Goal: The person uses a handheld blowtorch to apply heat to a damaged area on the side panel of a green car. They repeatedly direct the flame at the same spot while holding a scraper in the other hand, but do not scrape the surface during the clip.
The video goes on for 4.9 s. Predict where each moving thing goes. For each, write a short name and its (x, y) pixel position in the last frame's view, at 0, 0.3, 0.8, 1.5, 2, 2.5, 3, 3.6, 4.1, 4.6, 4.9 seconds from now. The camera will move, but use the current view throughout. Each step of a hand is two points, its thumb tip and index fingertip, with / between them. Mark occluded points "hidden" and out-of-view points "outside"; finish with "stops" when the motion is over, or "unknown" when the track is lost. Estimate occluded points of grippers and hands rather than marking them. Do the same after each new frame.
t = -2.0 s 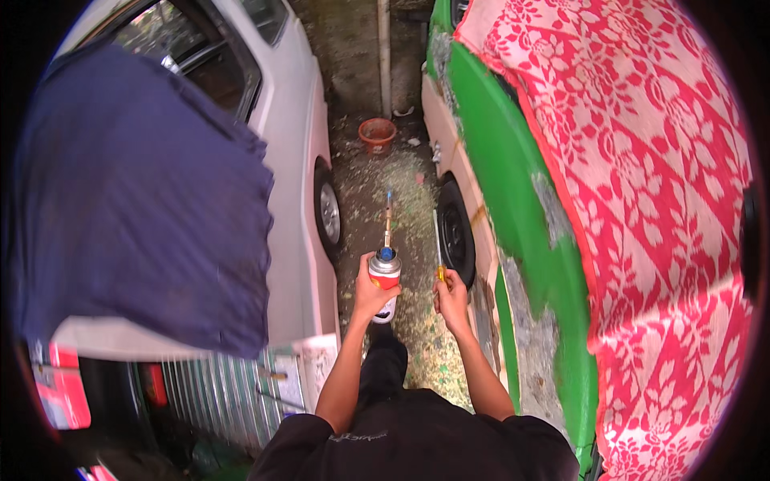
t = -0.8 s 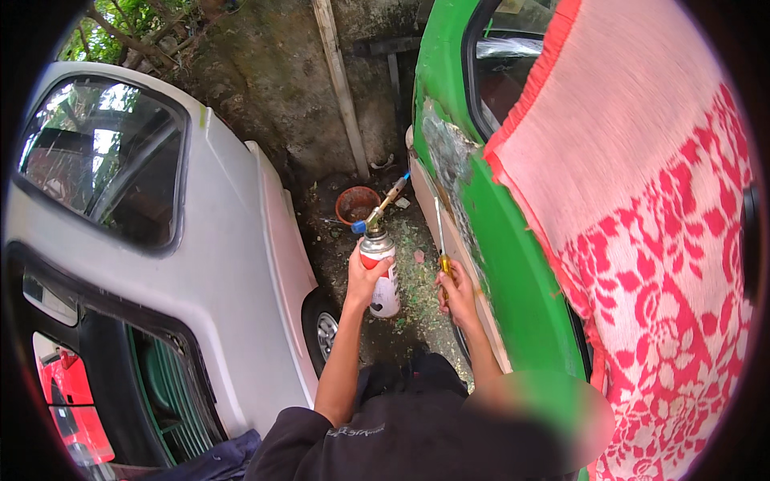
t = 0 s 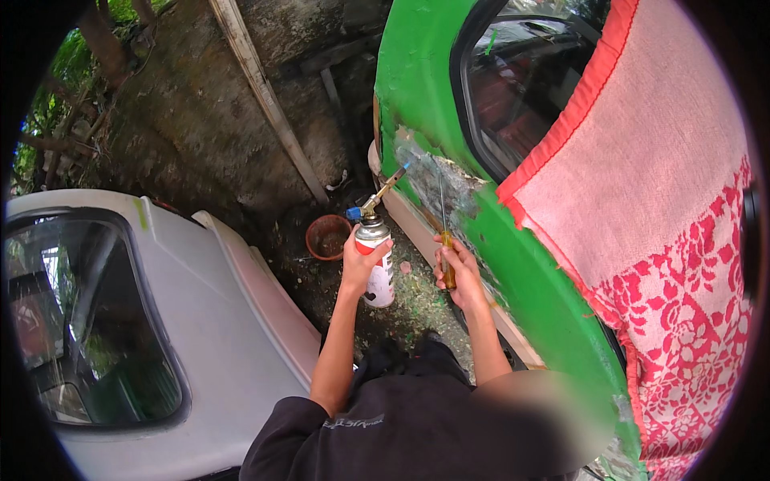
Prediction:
butane blowtorch with red and white canister: (373, 242) (375, 243) (374, 241) (371, 239) (363, 227) (361, 252) (351, 263) (358, 268) stops
yellow-handled scraper: (445, 233) (441, 233) (442, 224) (442, 223) (442, 222) (416, 231) (379, 232) (383, 239) (391, 240) stops
left hand: (391, 242)/(381, 232) (393, 244)/(383, 233) (390, 243)/(380, 231) (388, 241)/(380, 230) (379, 228)/(370, 220) (375, 262)/(349, 238) (362, 275)/(337, 253) (368, 283)/(345, 259) stops

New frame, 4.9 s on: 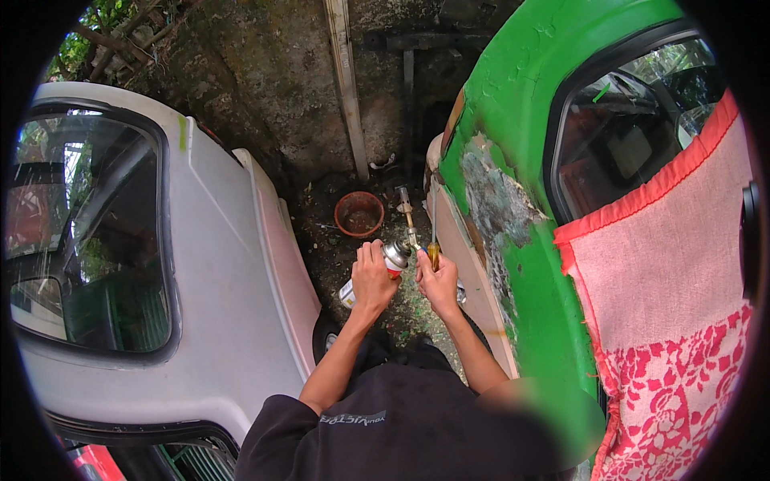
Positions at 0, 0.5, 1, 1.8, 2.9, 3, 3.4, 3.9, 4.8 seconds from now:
butane blowtorch with red and white canister: (392, 257) (392, 258) (393, 257) (406, 228) (428, 223) (426, 222) (422, 219) (417, 219) (407, 216)
yellow-handled scraper: (433, 239) (433, 240) (432, 239) (472, 246) (487, 245) (487, 244) (486, 240) (486, 237) (482, 225)
left hand: (395, 275)/(382, 244) (394, 276)/(381, 244) (394, 274)/(382, 244) (414, 246)/(412, 224) (438, 238)/(437, 222) (436, 237)/(435, 222) (432, 234)/(431, 220) (424, 234)/(425, 221) (417, 233)/(417, 219)
right hand: (419, 251)/(418, 269) (418, 252)/(418, 270) (418, 253)/(418, 267) (467, 262)/(462, 257) (482, 265)/(476, 252) (483, 264)/(477, 252) (480, 261)/(477, 245) (479, 259)/(475, 243) (483, 242)/(475, 234)

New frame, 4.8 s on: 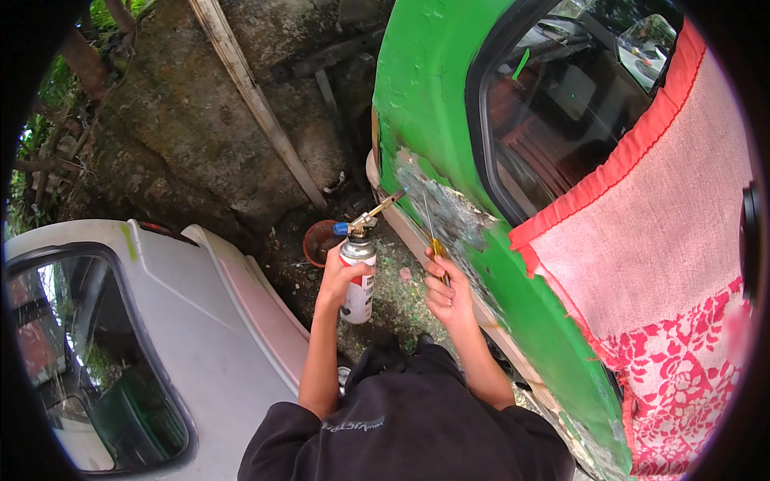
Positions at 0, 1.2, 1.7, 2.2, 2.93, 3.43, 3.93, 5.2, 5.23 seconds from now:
right hand: (440, 257)/(430, 251) (448, 262)/(431, 259) (442, 268)/(439, 250) (444, 263)/(435, 249) (435, 260)/(428, 261) (440, 266)/(432, 267) stops

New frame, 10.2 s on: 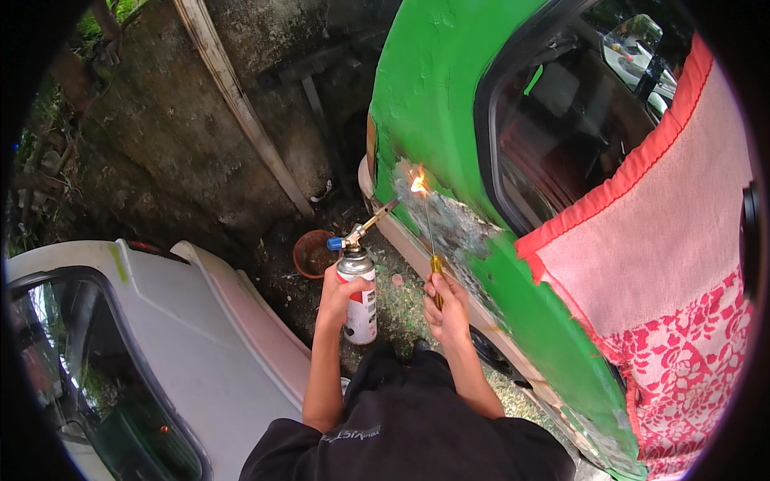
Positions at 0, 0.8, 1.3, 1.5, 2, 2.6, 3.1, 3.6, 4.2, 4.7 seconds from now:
butane blowtorch with red and white canister: (355, 273) (354, 275) (353, 272) (360, 269) (362, 258) (340, 271) (351, 267) (348, 266) (350, 262) (355, 264)
yellow-handled scraper: (433, 253) (434, 248) (435, 248) (428, 241) (425, 243) (431, 246) (425, 241) stops
left hand: (370, 283)/(366, 269) (367, 283)/(364, 269) (368, 284)/(365, 269) (373, 281)/(370, 267) (374, 272)/(373, 259) (354, 283)/(354, 266) (364, 281)/(362, 268) (361, 278)/(360, 265) (361, 273)/(363, 260) (369, 278)/(367, 266)

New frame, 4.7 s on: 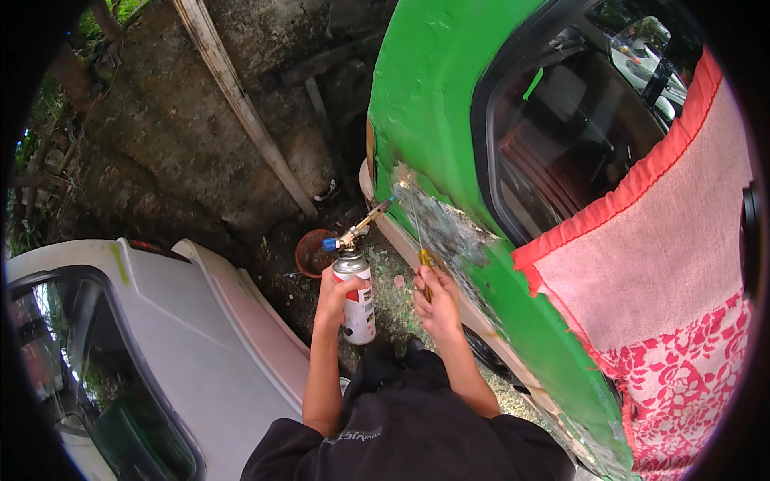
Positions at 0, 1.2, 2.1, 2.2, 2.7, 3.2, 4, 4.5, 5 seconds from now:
butane blowtorch with red and white canister: (351, 272) (347, 268) (345, 260) (347, 258) (345, 259) (345, 261) (341, 273) (343, 260) (344, 253)
yellow-handled scraper: (421, 248) (422, 255) (410, 243) (418, 248) (415, 244) (412, 245) (416, 243) (406, 237) (412, 250)
left hand: (365, 286)/(364, 274) (359, 280)/(359, 268) (356, 274)/(358, 263) (358, 272)/(359, 262) (358, 272)/(358, 262) (357, 272)/(359, 262) (353, 285)/(352, 273) (355, 272)/(354, 259) (354, 264)/(355, 253)
right hand: (424, 268)/(416, 274) (420, 270)/(412, 276) (417, 265)/(409, 270) (418, 267)/(410, 272) (418, 264)/(409, 269) (417, 262)/(408, 268) (414, 260)/(420, 262) (414, 255)/(404, 264) (417, 267)/(409, 275)

